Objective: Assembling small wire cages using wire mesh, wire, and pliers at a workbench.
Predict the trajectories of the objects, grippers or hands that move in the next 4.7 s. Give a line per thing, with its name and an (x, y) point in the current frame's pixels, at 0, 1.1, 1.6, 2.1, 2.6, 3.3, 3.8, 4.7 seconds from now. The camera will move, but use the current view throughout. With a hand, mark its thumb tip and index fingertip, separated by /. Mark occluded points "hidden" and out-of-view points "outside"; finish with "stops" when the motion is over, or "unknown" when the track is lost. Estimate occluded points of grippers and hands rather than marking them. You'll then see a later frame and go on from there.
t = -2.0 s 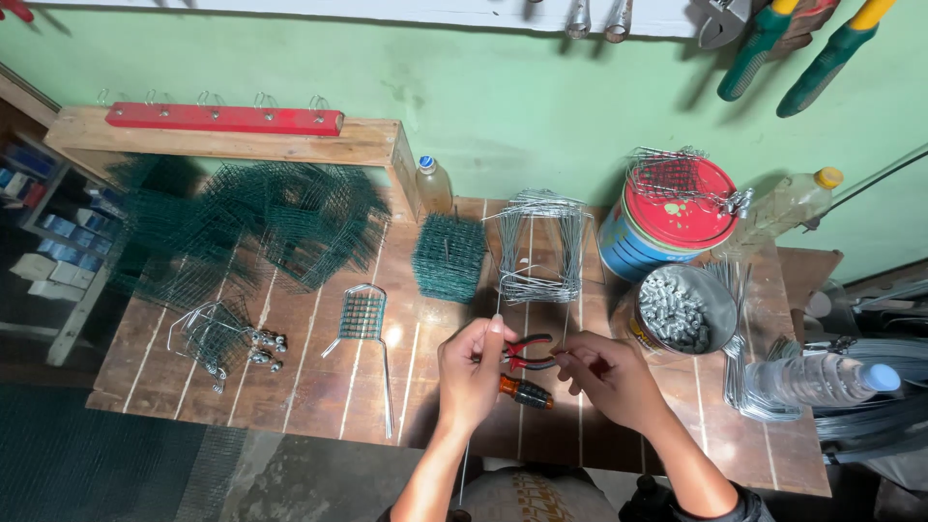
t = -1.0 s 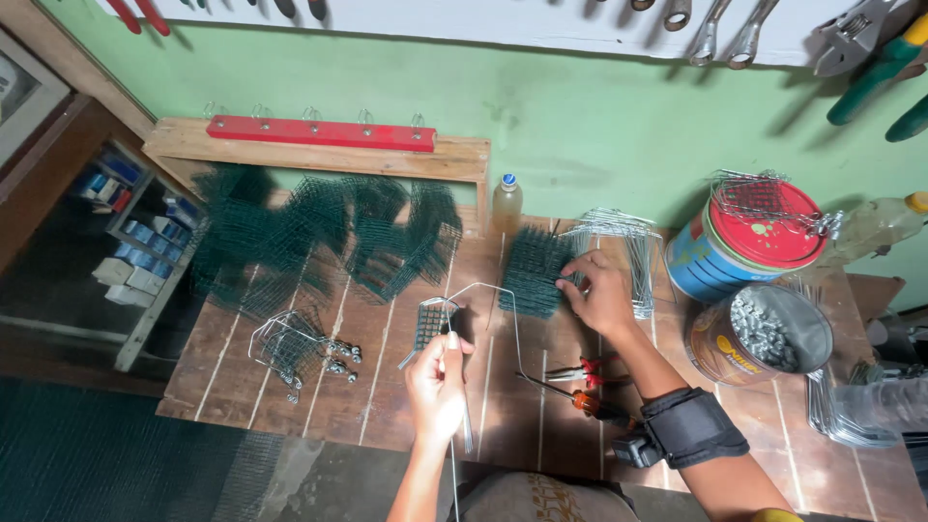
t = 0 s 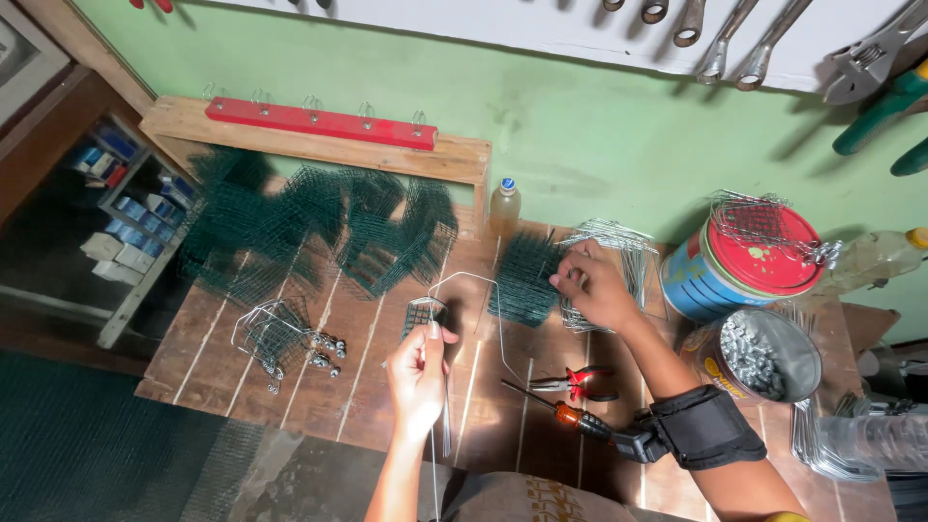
bent silver wire frame: (458, 302) (522, 266) (567, 268) (642, 300) (649, 304) (660, 309) (674, 324) (685, 333)
green wire mesh square: (531, 267) (606, 244) (648, 273) (640, 300) (650, 296) (653, 291) (662, 282) (661, 287)
left hand: (436, 331)/(453, 342) (481, 287)/(505, 293) (526, 294)/(542, 312) (617, 306)/(642, 308) (622, 310)/(654, 315) (633, 318)/(655, 313) (646, 334)/(653, 305) (663, 346)/(664, 311)
right hand: (555, 282)/(564, 279) (610, 285)/(614, 272) (635, 308)/(652, 304) (647, 338)/(654, 333) (684, 324)/(677, 318) (702, 319)/(688, 305) (692, 348)/(685, 331) (681, 337)/(682, 331)

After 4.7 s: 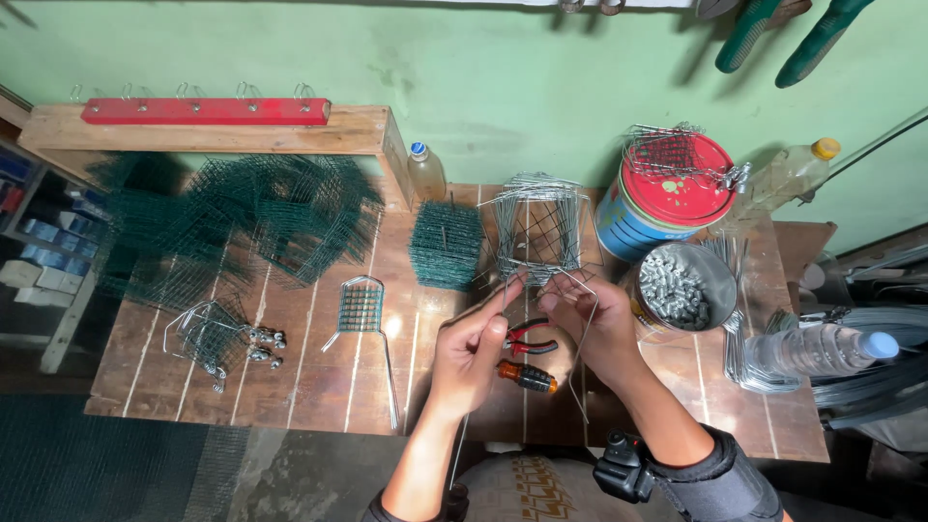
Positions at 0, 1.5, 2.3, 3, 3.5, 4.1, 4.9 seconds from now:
bent silver wire frame: (528, 302) (531, 302) (523, 307) (513, 313) (526, 319) (524, 323) (482, 289)
green wire mesh square: (536, 252) (538, 253) (521, 272) (505, 287) (513, 291) (512, 290) (520, 290)
left hand: (503, 319)/(512, 281) (511, 319)/(521, 284) (499, 317)/(514, 299) (487, 322)/(503, 305) (499, 327)/(512, 314) (498, 329)/(511, 320) (468, 318)/(489, 322)
right hand: (548, 302)/(548, 296) (565, 287)/(549, 283) (550, 296)/(527, 289) (538, 312)/(537, 308) (539, 318)/(539, 286) (532, 315)/(532, 306) (548, 299)/(558, 269)

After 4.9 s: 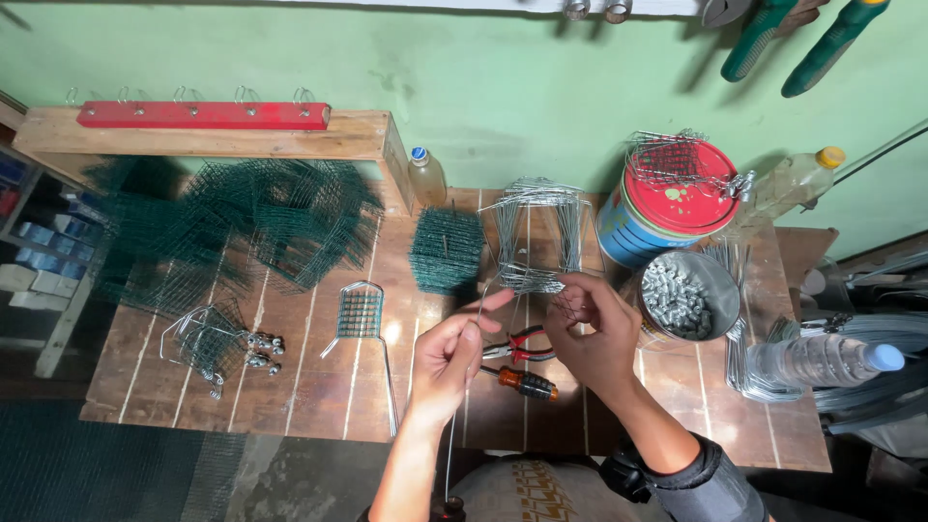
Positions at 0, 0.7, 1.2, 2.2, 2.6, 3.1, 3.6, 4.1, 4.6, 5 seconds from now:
bent silver wire frame: (486, 297) (464, 298) (469, 298) (476, 303) (474, 299) stops
green wire mesh square: (525, 299) (505, 323) (500, 329) (495, 328) (500, 318) (510, 311) stops
left hand: (472, 327)/(493, 331) (451, 312)/(478, 314) (468, 317)/(491, 306) (457, 319)/(480, 315) (456, 314)/(469, 284) (473, 327)/(485, 320) (478, 336)/(493, 332) (477, 336)/(476, 315) (470, 333)/(473, 316) (464, 329)/(470, 315)
right hand: (553, 308)/(563, 277) (530, 335)/(536, 317) (513, 362)/(513, 346) (523, 321)/(510, 320) (530, 314)/(526, 309) (559, 302)/(555, 295) (554, 292)/(542, 286) (542, 306)/(525, 300) stops

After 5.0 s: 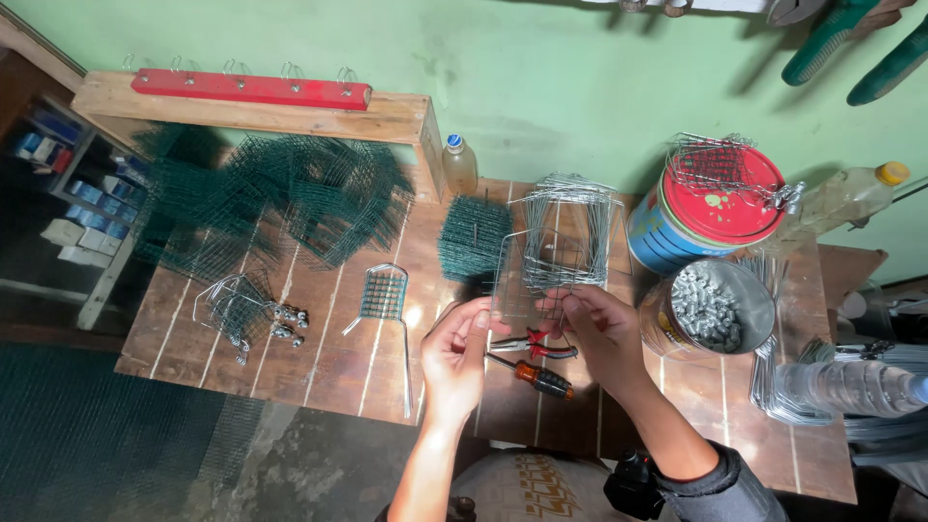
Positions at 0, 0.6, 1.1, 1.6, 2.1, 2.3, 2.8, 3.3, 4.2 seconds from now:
bent silver wire frame: (503, 283) (503, 285) (499, 310) (497, 304) (495, 302) (495, 300) (502, 296) stops
left hand: (485, 315)/(492, 301) (490, 318)/(495, 302) (512, 327)/(517, 318) (495, 323)/(481, 296) (489, 317)/(477, 285) (489, 316)/(479, 285) (502, 308)/(491, 283) (507, 301)/(509, 298) (518, 315)/(519, 306)
right hand: (570, 302)/(551, 294) (572, 303)/(555, 297) (563, 316)/(547, 308) (564, 321)/(544, 313) (561, 320)/(542, 313) (561, 318)/(543, 311) (563, 315)/(546, 307) (567, 314)/(553, 307) (569, 315)/(555, 307)

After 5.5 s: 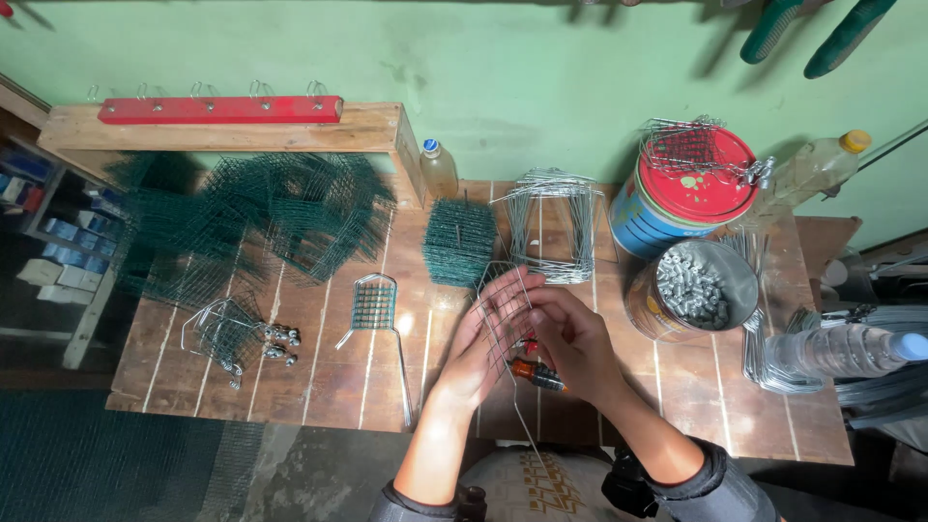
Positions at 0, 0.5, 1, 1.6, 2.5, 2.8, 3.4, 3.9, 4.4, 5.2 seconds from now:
bent silver wire frame: (497, 316) (519, 304) (513, 294) (535, 298) (515, 285) (523, 289) (535, 269) (538, 266) (535, 268) (552, 253)
green wire mesh square: (509, 312) (523, 309) (520, 304) (521, 305) (527, 291) (534, 292) (563, 262) (561, 263) (558, 264) (577, 255)
left hand: (507, 313)/(521, 269) (508, 301)/(513, 265) (478, 290)/(495, 288) (473, 292)/(483, 270) (491, 289)/(490, 251) (499, 295)/(496, 247) (527, 320)/(523, 268) (535, 324)/(523, 273) (525, 319)/(493, 254) (546, 307)/(538, 252)
right hand: (535, 318)/(525, 304) (548, 314)/(538, 304) (596, 286)/(594, 275) (595, 279)/(590, 271) (582, 306)/(592, 276) (587, 320)/(583, 289) (601, 302)/(603, 285) (601, 300)/(605, 287) (600, 302)/(604, 292) (623, 299)/(623, 274)

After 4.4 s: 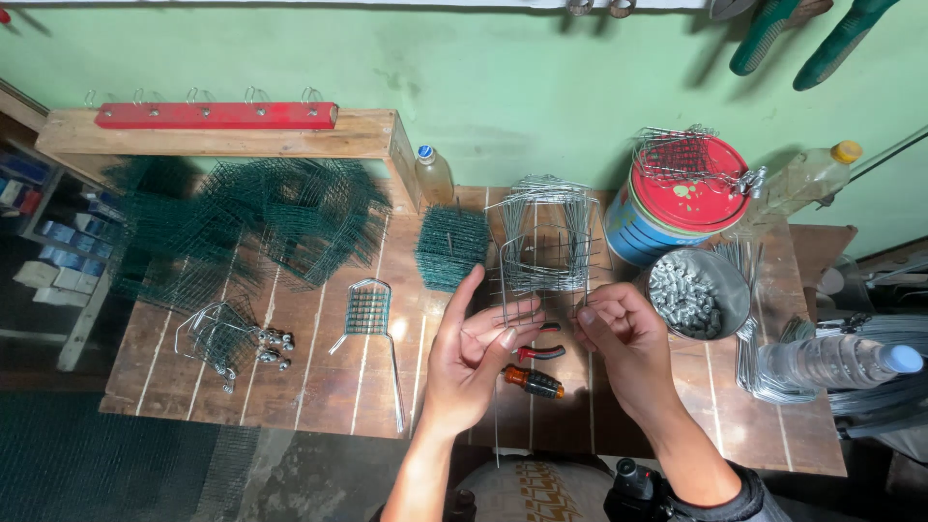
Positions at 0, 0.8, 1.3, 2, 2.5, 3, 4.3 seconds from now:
bent silver wire frame: (519, 281) (536, 267) (504, 255) (460, 262) (462, 259) (483, 258) (492, 253)
green wire mesh square: (542, 278) (561, 270) (527, 258) (482, 268) (481, 267) (504, 267) (510, 260)
left hand: (508, 333)/(476, 268) (529, 322)/(521, 267) (494, 308)/(486, 257) (437, 304)/(440, 260) (433, 300)/(439, 255) (457, 304)/(460, 256) (468, 308)/(475, 261)
right hand: (585, 315)/(588, 305) (607, 313)/(607, 288) (581, 307)/(571, 295) (528, 313)/(524, 304) (528, 319)/(524, 306) (547, 319)/(540, 307) (551, 305)/(551, 299)

